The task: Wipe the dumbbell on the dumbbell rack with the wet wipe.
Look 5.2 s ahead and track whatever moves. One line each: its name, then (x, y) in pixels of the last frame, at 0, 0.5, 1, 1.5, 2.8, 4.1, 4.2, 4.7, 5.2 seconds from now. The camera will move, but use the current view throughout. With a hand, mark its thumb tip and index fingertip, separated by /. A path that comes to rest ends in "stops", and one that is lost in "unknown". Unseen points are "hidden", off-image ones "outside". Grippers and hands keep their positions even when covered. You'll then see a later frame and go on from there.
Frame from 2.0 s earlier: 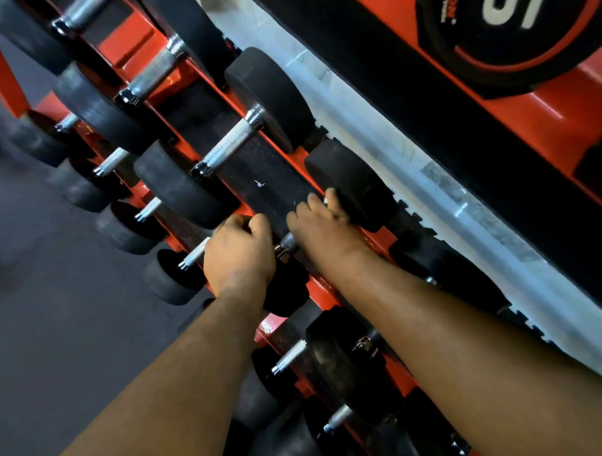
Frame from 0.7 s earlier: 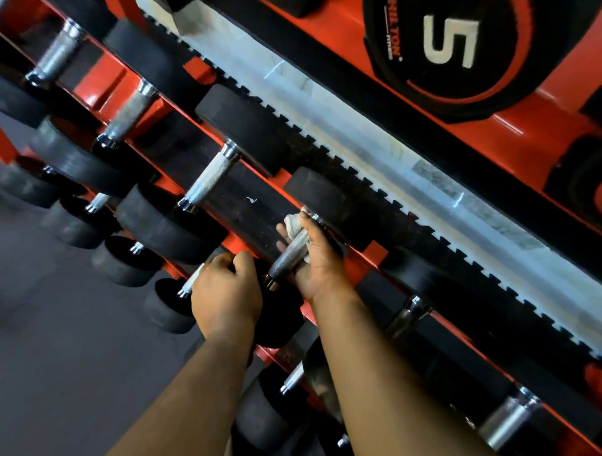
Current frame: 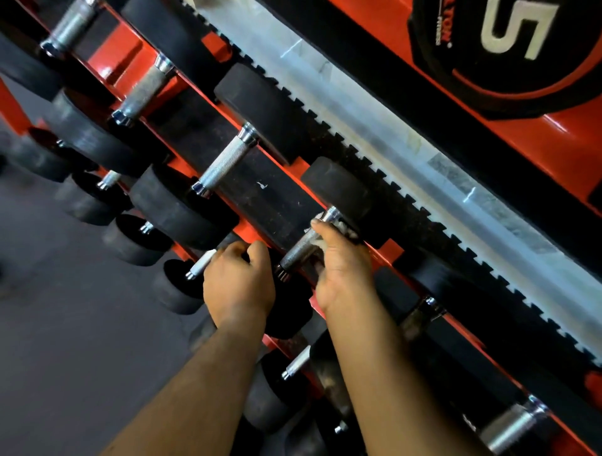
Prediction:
white wet wipe: (325, 230) (305, 234) (296, 239) (291, 248) (293, 240) hidden hidden (311, 214) (294, 245)
left hand: (248, 248)/(248, 273) (249, 245)/(252, 272) (250, 246)/(250, 274) (252, 244)/(253, 271) (248, 242)/(252, 269) (249, 242)/(256, 265) (249, 242)/(256, 267) (249, 242)/(256, 266) (221, 234)/(226, 241)
right hand: (309, 223)/(315, 224) (293, 225)/(295, 231) (287, 223)/(283, 231) (281, 229)/(273, 242) (309, 260)/(298, 240) (301, 255)/(296, 226) (307, 250)/(299, 220) (326, 259)/(316, 231) (299, 256)/(288, 232)

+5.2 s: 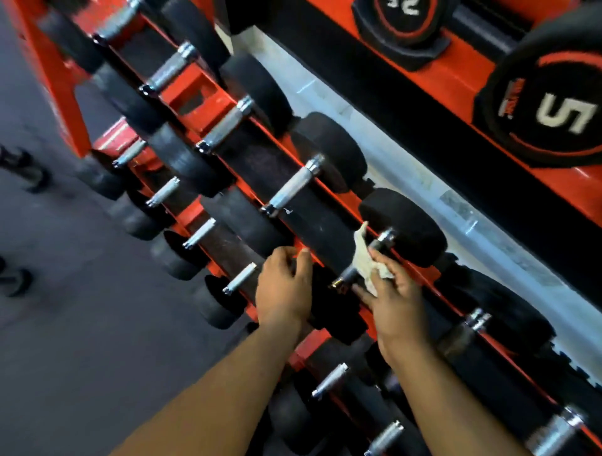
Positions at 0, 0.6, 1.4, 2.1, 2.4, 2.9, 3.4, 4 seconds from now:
white wet wipe: (368, 261) (279, 185) (280, 188) (281, 190) (282, 189) (283, 188) (291, 175) (326, 194)
left hand: (304, 249)/(302, 257) (246, 180)/(248, 194) (247, 178)/(251, 190) stops
right hand: (370, 271)/(364, 250) (294, 216)/(273, 201) (283, 212)/(271, 203) (290, 224)/(272, 202) (284, 219)/(272, 203) (295, 210)/(278, 190) (307, 206)/(294, 180) (326, 209)/(329, 185)

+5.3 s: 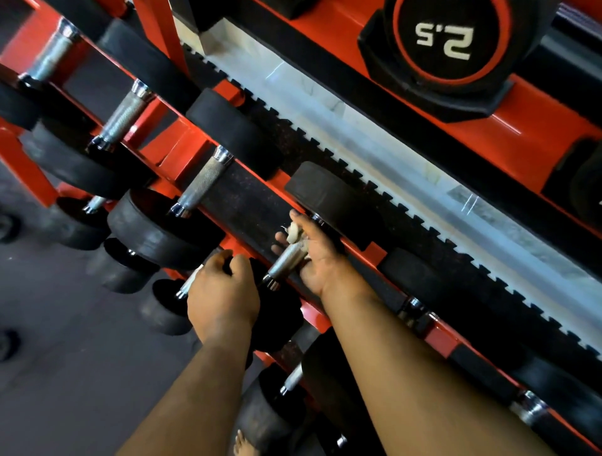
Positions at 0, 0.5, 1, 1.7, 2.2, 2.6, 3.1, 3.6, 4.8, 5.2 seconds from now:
white wet wipe: (295, 235) (294, 248) (287, 257) (281, 293) (266, 267) (298, 306) hidden hidden outside (153, 175)
left hand: (232, 259)/(238, 257) (229, 260)/(241, 267) (231, 259)/(240, 265) (230, 258)/(238, 266) (230, 254)/(240, 262) (253, 291)/(244, 298) unknown
right hand: (287, 212)/(287, 221) (283, 221)/(281, 232) (280, 244)/(275, 246) (283, 303)/(271, 302) (294, 299)/(262, 279) (333, 343)/(302, 305) unknown

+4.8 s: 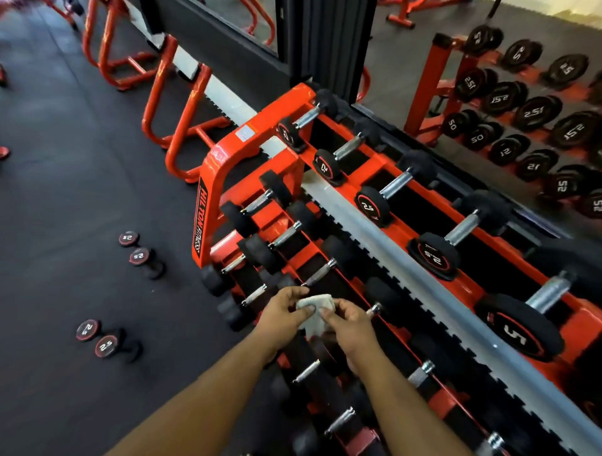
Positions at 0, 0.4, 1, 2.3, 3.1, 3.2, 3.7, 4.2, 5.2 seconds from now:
white wet wipe: (315, 311) (313, 274) hidden hidden (316, 271) hidden hidden hidden (322, 273)
left hand: (311, 310)/(308, 297) (290, 275)/(289, 274) (292, 269)/(293, 274) stops
right hand: (320, 309)/(318, 306) (323, 280)/(317, 269) (306, 285)/(299, 279) (299, 281)/(292, 267) (315, 288)/(309, 280) (306, 283)/(305, 284) (316, 275)/(313, 276) (323, 275)/(319, 265) (319, 262)/(321, 266)

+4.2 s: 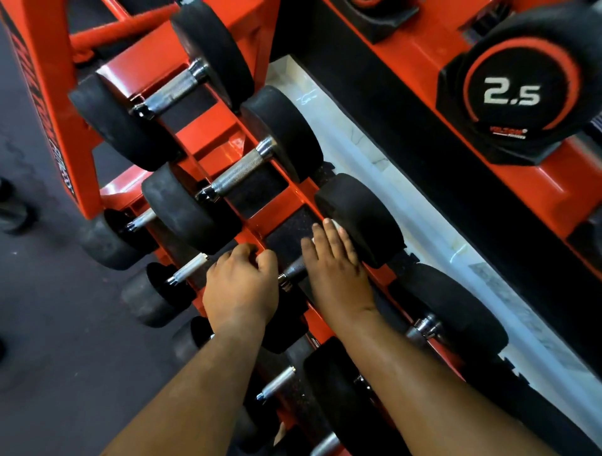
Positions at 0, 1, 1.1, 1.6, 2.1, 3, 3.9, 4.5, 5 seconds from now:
white wet wipe: hidden (318, 254) (315, 248) (314, 252) (311, 252) (315, 277) (300, 277) (217, 186) hidden
left hand: (259, 254)/(264, 261) (258, 257)/(262, 251) (260, 258)/(264, 252) (259, 257)/(262, 255) (259, 258)/(263, 254) (258, 256)/(260, 254) (259, 251)/(261, 258) (181, 166)/(173, 159) (181, 151)/(190, 169)
right hand: (323, 259)/(310, 235) (312, 231)/(315, 237) (312, 222)/(315, 229) (316, 220)/(320, 228) (312, 231)/(314, 235) (285, 274)/(288, 275) (318, 314)/(293, 293) (238, 195)/(221, 171) (212, 191)/(201, 184)

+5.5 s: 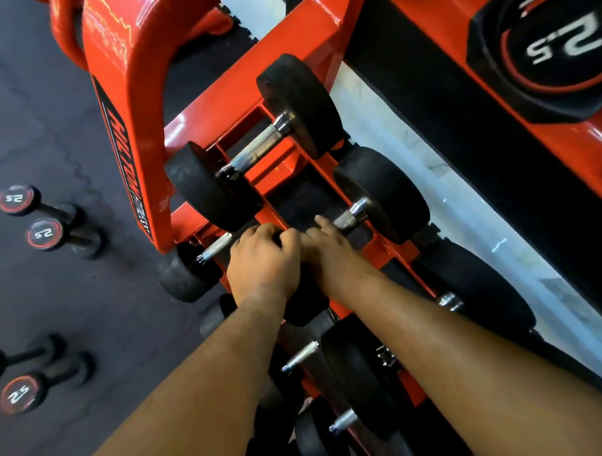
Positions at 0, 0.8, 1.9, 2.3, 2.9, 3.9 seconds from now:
white wet wipe: hidden hidden (341, 242) (335, 227) (338, 225) (332, 232)
left hand: (284, 230)/(288, 238) (282, 230)/(286, 245) (281, 231)/(284, 249) (278, 234)/(281, 254) (282, 234)/(284, 249) (281, 236)/(284, 249)
right hand: (308, 256)/(294, 238) (310, 257)/(295, 225) (349, 250)/(343, 212) (338, 207)/(332, 206) (336, 201)/(331, 211) (335, 214)/(330, 220)

